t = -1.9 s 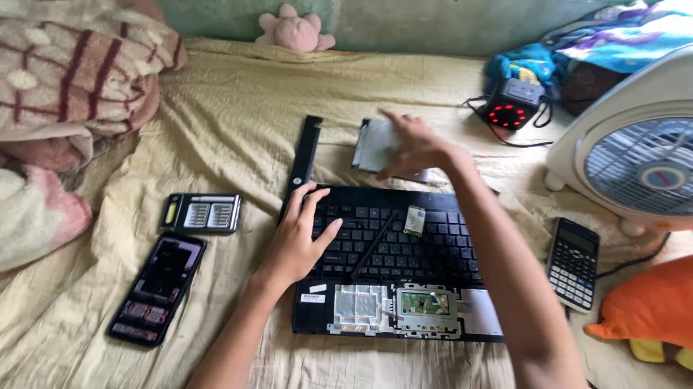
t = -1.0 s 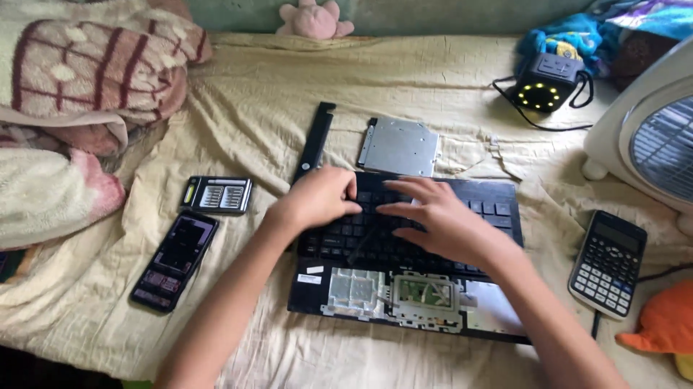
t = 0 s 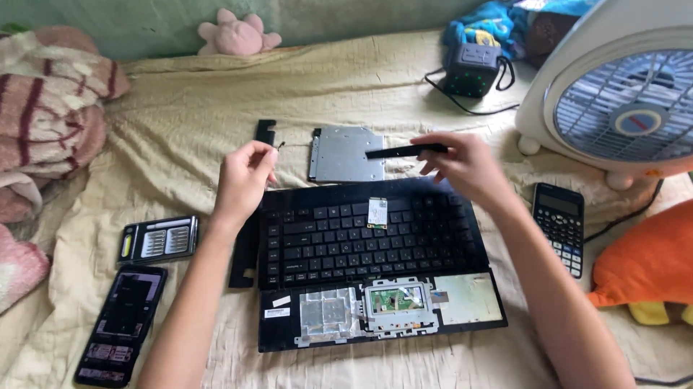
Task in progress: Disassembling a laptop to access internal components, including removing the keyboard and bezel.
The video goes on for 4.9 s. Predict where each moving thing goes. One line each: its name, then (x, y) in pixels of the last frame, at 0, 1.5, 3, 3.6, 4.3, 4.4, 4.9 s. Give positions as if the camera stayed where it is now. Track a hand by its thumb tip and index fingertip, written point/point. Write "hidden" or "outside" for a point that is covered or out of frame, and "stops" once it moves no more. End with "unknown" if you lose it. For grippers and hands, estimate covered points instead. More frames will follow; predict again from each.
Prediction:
short black drive bezel: (406, 151) (420, 163) stops
small wireless card: (377, 213) (422, 169) hidden hidden hidden hidden hidden
long black power button cover: (253, 205) (242, 183) (255, 171) (213, 171) (202, 181) (198, 181) (171, 191)
left hand: (274, 153)/(278, 158) (255, 155)/(242, 142) (285, 173)/(218, 168) (291, 184)/(242, 150) (208, 160)/(199, 147) (211, 160)/(203, 147) (203, 157)/(190, 150)
right hand: (422, 159)/(414, 142) (410, 190)/(402, 150) (404, 181)/(415, 174) (418, 160)/(441, 154) (460, 137)/(470, 131) (462, 136)/(471, 134) (461, 149)/(474, 142)

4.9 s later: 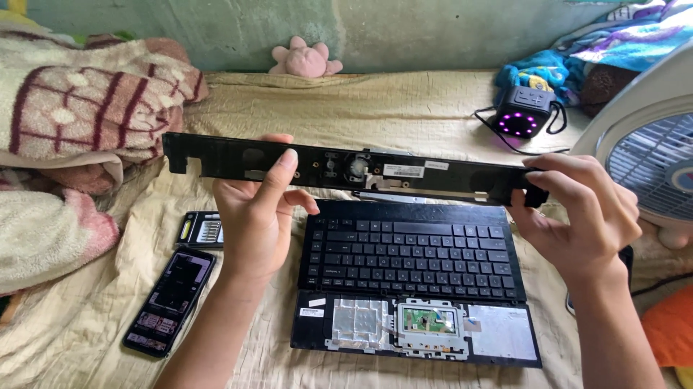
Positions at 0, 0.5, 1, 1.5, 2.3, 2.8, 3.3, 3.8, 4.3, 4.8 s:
long black power button cover: (355, 169) (362, 164) (348, 156) (295, 172) (314, 186) stops
black laptop keyboard: (412, 257) (412, 257) (412, 257) (412, 257) (409, 260) (403, 232) (306, 128) (300, 141) (305, 135) (305, 135)
palm rest with touchpad board: (416, 326) (416, 326) (416, 326) (416, 326) (416, 326) (416, 326) (416, 326) (416, 326) (412, 330) (373, 274)
left hand: (291, 159)/(283, 151) (299, 181)/(298, 174) (281, 153)/(279, 136) (242, 149)/(245, 155) (341, 260)/(306, 204) (331, 195)/(332, 189) (246, 115)/(237, 125) (254, 149)/(223, 130) (397, 368)/(405, 301) (351, 314)/(345, 261)
right hand: (521, 182)/(534, 177) (522, 173)/(542, 160) (478, 176)/(476, 170) (425, 245)/(424, 209) (485, 241)/(522, 244) (508, 216)/(505, 235) (519, 218)/(507, 233) (502, 239)/(510, 233) (501, 336)/(496, 265) (575, 255)/(541, 261)

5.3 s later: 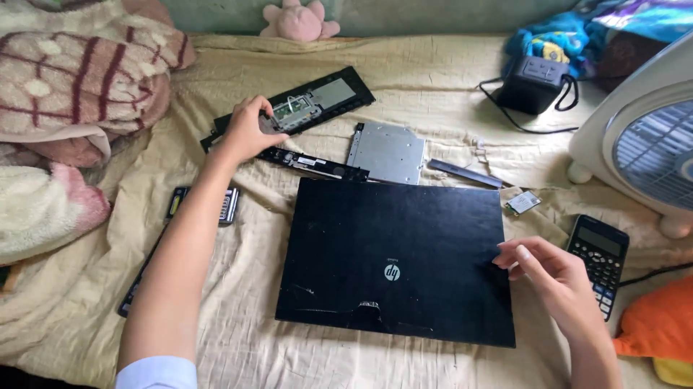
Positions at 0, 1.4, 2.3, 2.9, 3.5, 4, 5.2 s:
silver optical drive: (388, 152) (426, 111) (415, 107) stops
left hand: (285, 136)/(269, 118) (449, 126)/(417, 78) (403, 138)/(398, 135) (385, 337)/(399, 265) (408, 348)/(422, 265) (374, 377)/(433, 282) (363, 256)/(410, 249)
right hand: (516, 248)/(496, 251) (498, 255)/(487, 254) (496, 256)/(487, 253) (419, 374)/(404, 360) (379, 346)/(382, 335) (378, 342)/(376, 321) (381, 328)/(366, 307)

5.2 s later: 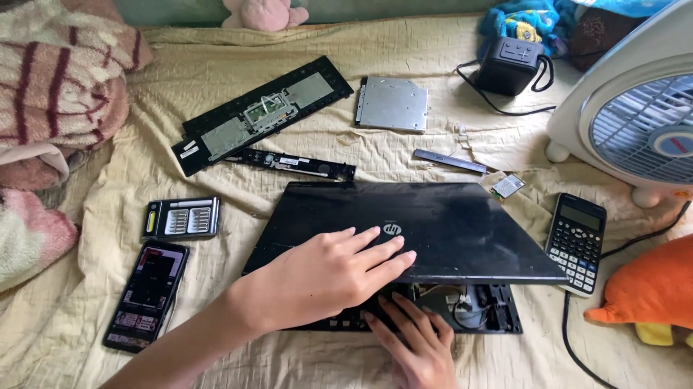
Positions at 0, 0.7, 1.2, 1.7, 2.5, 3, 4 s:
black HP laptop: (395, 251) (393, 246) (392, 217) (393, 207) (389, 210) (382, 210) (382, 210)
screwdriver bit case with clear lid: (181, 217) (181, 217) (181, 217) (181, 217) (181, 217) (181, 217) (406, 181)
left hand: (362, 266)/(410, 255) (364, 208)/(416, 194) (378, 120)/(390, 97) (377, 81)/(384, 50) (289, 98)/(296, 48) (171, 220)/(153, 182) (414, 240)/(388, 115)
right hand: (385, 333)/(368, 314) (389, 331)/(367, 310) (393, 334)/(372, 308) (392, 334)/(371, 307) (392, 333)/(372, 308) (393, 335)/(371, 320) (428, 244)/(447, 134)

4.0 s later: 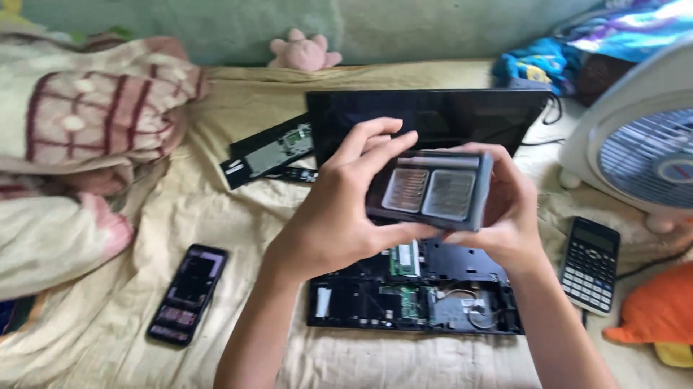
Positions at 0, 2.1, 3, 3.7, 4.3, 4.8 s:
screwdriver bit case with clear lid: (428, 190) (474, 165) (475, 161) (478, 147) (438, 168) (433, 177)
black smartphone: (187, 294) (187, 294) (196, 266) (232, 155) (248, 160) (248, 160)
cream and maroon fleece blanket: (87, 151) (63, 169) (244, 156) stops
left hand: (435, 235)/(415, 135) (198, 221)/(125, 196) (224, 264)/(178, 258) (263, 137)/(187, 134) (437, 195)/(435, 137) (425, 209)/(444, 162)
right hand: (447, 242)/(462, 153) (526, 170)/(509, 142) (520, 173)/(499, 176) (513, 165)/(506, 131) (440, 199)/(453, 150) (439, 215)/(452, 162)

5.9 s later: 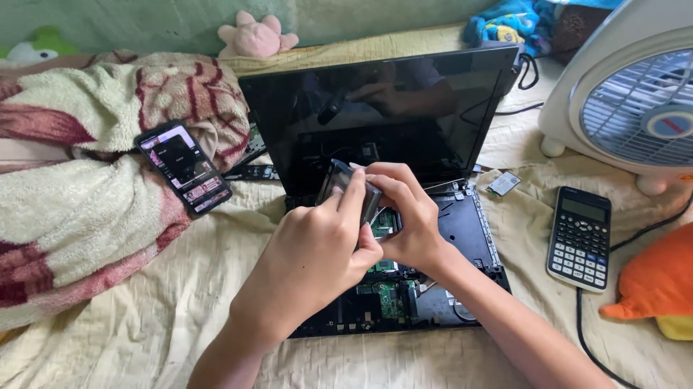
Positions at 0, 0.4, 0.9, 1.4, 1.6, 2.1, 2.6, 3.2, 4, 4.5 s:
screwdriver bit case with clear lid: (352, 194) (345, 208) (346, 176) (365, 160) (370, 164) (369, 176) (376, 159) (366, 151) (313, 128) (292, 114)
left hand: (365, 231)/(361, 169) (318, 220)/(332, 158) (183, 143)/(176, 89) (145, 107)/(162, 75) (132, 108)/(173, 82) (101, 129)/(189, 105) (125, 131)/(234, 91) (325, 146)/(327, 171) (267, 123)/(290, 108) (265, 124)/(265, 97)
right hand: (355, 225)/(367, 181) (342, 247)/(368, 181) (363, 222)/(384, 149) (382, 215)/(420, 128) (386, 223)/(433, 133) (383, 230)/(440, 146) (386, 222)/(443, 134) (376, 208)/(421, 120) (523, 193)/(511, 154) (537, 160)/(539, 146)

